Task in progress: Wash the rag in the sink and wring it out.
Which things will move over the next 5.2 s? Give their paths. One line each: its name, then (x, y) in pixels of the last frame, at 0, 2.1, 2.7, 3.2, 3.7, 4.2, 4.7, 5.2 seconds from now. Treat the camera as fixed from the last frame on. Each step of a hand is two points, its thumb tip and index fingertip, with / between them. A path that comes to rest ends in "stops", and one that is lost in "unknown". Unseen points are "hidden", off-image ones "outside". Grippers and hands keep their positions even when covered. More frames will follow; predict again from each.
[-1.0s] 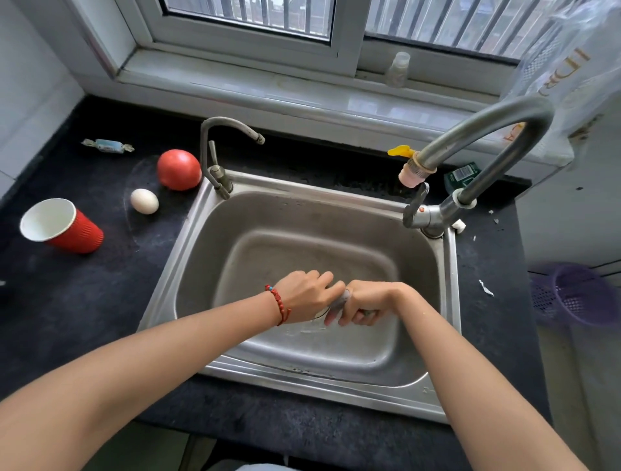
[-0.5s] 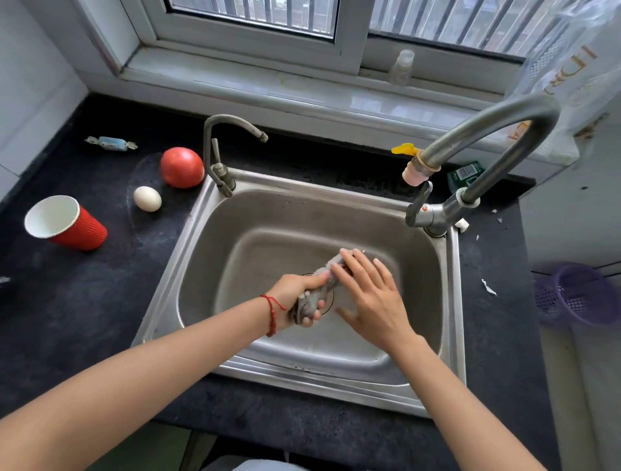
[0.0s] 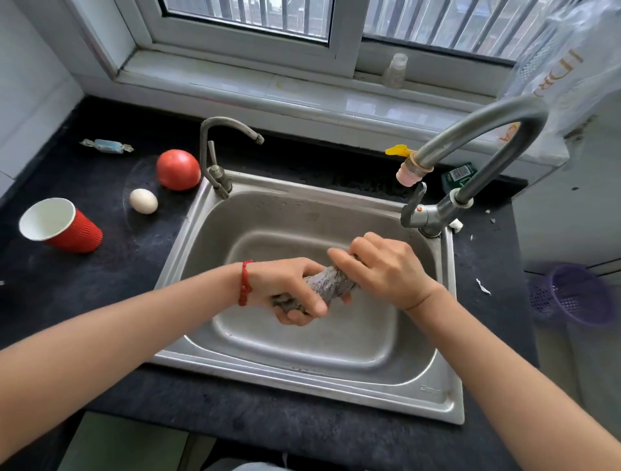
gray rag: (325, 286) (340, 285) (330, 285) (334, 290) (346, 289) (327, 279) (333, 283) (318, 284)
left hand: (327, 323)/(345, 304) (296, 234)/(289, 249) (330, 296)/(317, 283) (338, 294)/(344, 305) (342, 301)/(323, 261) (339, 272)/(338, 258) (296, 236)/(299, 254) (287, 225)/(288, 247)
right hand: (345, 251)/(339, 251) (317, 307)/(327, 302) (336, 267)/(344, 281) (359, 265)/(349, 254) (331, 264)/(355, 270) (330, 268)/(337, 274) (404, 244)/(386, 251) (331, 271)/(335, 266)

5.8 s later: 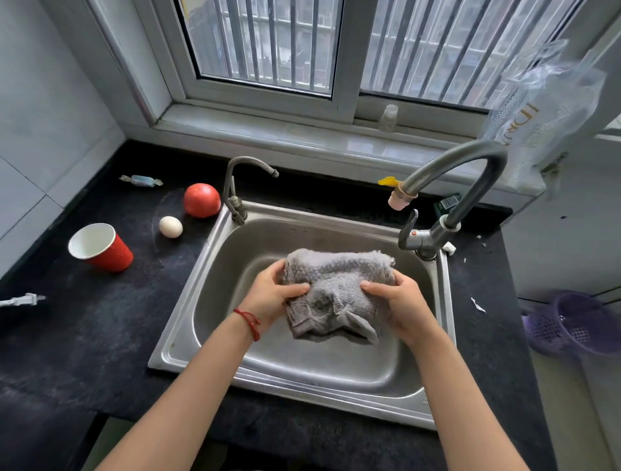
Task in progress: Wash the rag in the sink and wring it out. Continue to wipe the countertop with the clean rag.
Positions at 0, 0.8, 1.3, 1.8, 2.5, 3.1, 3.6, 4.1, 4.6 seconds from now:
gray rag: (336, 293) (339, 314) (314, 307) (303, 299) (296, 313) (241, 445) outside outside hidden
left hand: (308, 291)/(309, 262) (310, 278)/(337, 303) (320, 289)/(322, 288) (284, 290)/(295, 276) (293, 316)/(285, 299) outside outside unknown
right hand: (358, 288)/(358, 272) (362, 284)/(349, 277) (318, 286)/(303, 292) (309, 292)/(304, 284) (290, 302)/(299, 278) (237, 436)/(231, 429) outside outside unknown

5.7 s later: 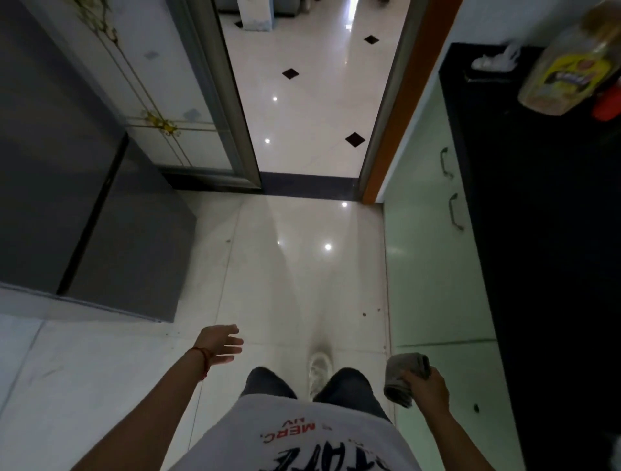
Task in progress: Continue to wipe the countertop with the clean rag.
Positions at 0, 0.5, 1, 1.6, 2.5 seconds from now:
gray rag: (405, 376) (396, 241) (424, 242) (512, 159) outside
left hand: (238, 328)/(241, 333) (266, 203)/(268, 210) (367, 142)/(365, 149) (494, 131)/(498, 135) (501, 151)/(515, 149)
right hand: (403, 375)/(411, 372) (394, 235)/(407, 238) (424, 233)/(435, 245) (509, 163)/(527, 158) outside

